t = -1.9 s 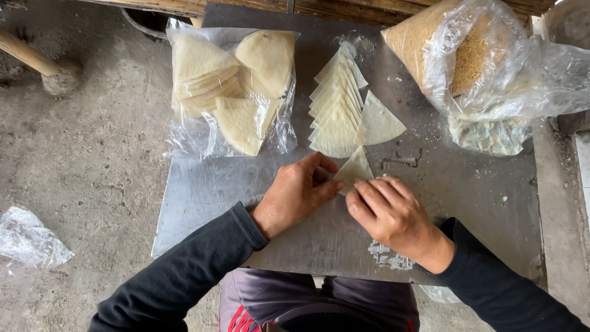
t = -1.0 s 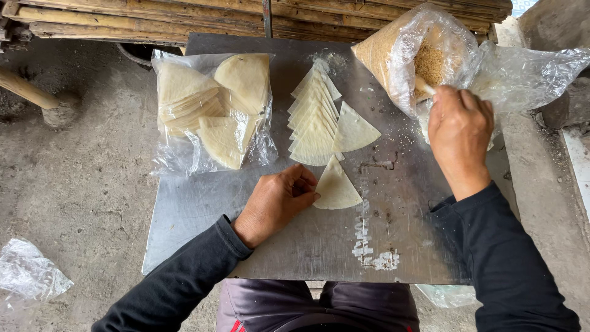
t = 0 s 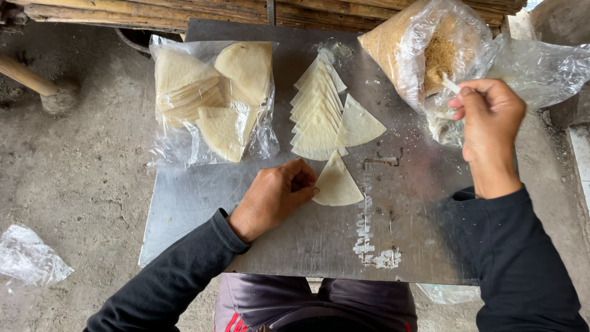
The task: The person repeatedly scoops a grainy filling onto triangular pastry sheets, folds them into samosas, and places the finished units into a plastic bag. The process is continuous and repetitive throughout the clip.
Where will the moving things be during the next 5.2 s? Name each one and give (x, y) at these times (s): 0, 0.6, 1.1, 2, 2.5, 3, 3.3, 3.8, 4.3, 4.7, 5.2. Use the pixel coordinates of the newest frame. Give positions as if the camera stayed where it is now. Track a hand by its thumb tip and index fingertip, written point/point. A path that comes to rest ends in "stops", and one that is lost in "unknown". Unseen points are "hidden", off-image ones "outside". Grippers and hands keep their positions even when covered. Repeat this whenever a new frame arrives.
small white plastic spoon: (450, 84) (373, 169) (340, 183) (345, 183) (437, 82) (422, 101) stops
left hand: (314, 191)/(311, 181) (314, 191)/(310, 179) (312, 191)/(311, 180) (312, 190)/(311, 179) (316, 189)/(314, 179) (322, 193)/(319, 183) (324, 198)/(319, 186) (320, 203)/(324, 191) stops
right hand: (464, 88)/(460, 86) (396, 171)/(389, 166) (362, 190)/(357, 181) (373, 190)/(372, 186) (458, 93)/(454, 85) (364, 209)/(358, 196) (361, 201)/(353, 193) (361, 203)/(355, 195) (352, 198)/(349, 189) (341, 204)/(339, 193) (343, 213)/(342, 199)

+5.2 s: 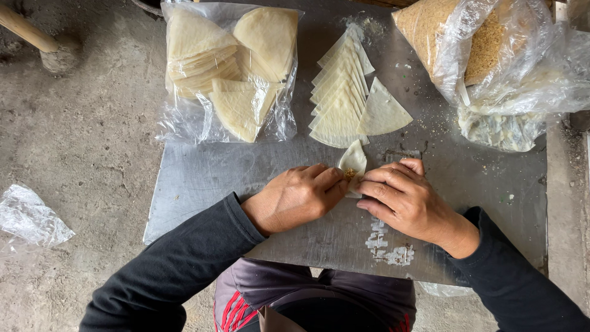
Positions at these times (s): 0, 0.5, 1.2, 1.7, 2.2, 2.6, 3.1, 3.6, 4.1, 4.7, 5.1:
left hand: (334, 194)/(343, 180) (342, 200)/(343, 180) (345, 185)/(344, 173) (345, 182)/(347, 169) (343, 183)/(337, 175) (347, 177)/(338, 170) (346, 176)/(343, 168) (344, 168)/(346, 160) (347, 168)/(348, 154) (344, 174)/(343, 163) (341, 170)/(346, 153)
right hand: (359, 205)/(360, 191) (359, 194)/(355, 184) (363, 187)/(363, 180) (360, 193)/(355, 183) (354, 196)/(359, 180) (354, 189)/(357, 178) (354, 182)/(356, 171) (357, 174)/(356, 164) (360, 171)/(359, 156) (361, 192)/(360, 172) (354, 184)/(358, 148)

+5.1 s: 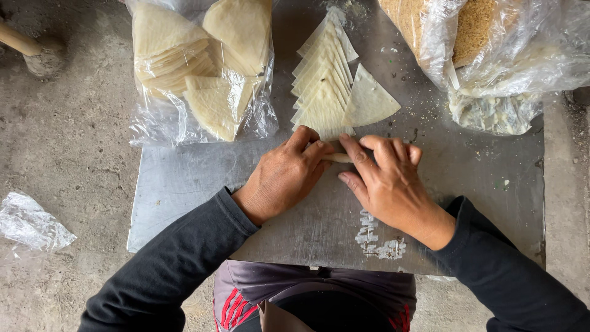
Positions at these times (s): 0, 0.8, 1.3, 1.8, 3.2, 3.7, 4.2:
triangular pastry sheet: (338, 158) outside hidden hidden hidden hidden hidden
triangular pastry sheet: (370, 101) (370, 101) (370, 101) (370, 101) (341, 153) stops
small white plastic spoon: (453, 76) (453, 76) (453, 76) (453, 76) (453, 76) (451, 65) (454, 59)
left hand: (326, 165)/(330, 147) (310, 127)/(306, 116) (306, 126)/(304, 119) (303, 124)/(300, 117) (322, 170)/(320, 146) stops
right hand: (341, 179)/(343, 141) outside (478, 242)/(486, 242) outside (352, 169)/(352, 154) (452, 77)/(460, 68) (463, 64)/(466, 62)

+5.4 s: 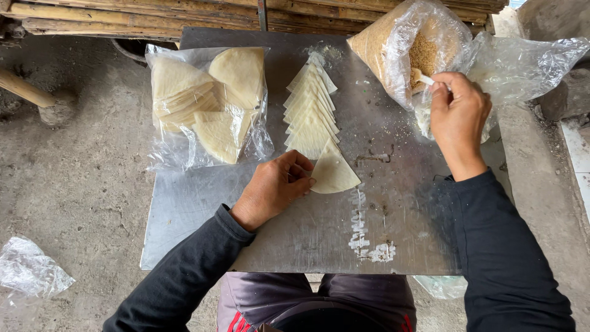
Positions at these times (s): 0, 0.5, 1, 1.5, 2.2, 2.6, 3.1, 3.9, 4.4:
small white plastic spoon: (424, 78) (438, 76) (360, 160) (338, 171) (406, 122) (416, 86) (412, 94) stops
left hand: (311, 183)/(309, 169) (310, 183)/(308, 171) (308, 183)/(305, 169) (308, 184)/(306, 168) (307, 181)/(306, 168) (310, 178)/(308, 165) (312, 184)/(313, 170) (323, 184)/(320, 174) (323, 197)/(324, 183)
right hand: (437, 82)/(433, 76) (455, 77)/(451, 73) (380, 161)/(374, 156) (357, 173)/(353, 167) (434, 135)/(431, 131) (418, 102)/(419, 90) (359, 187)/(349, 179) (341, 186)/(339, 174) (338, 198)/(334, 185)

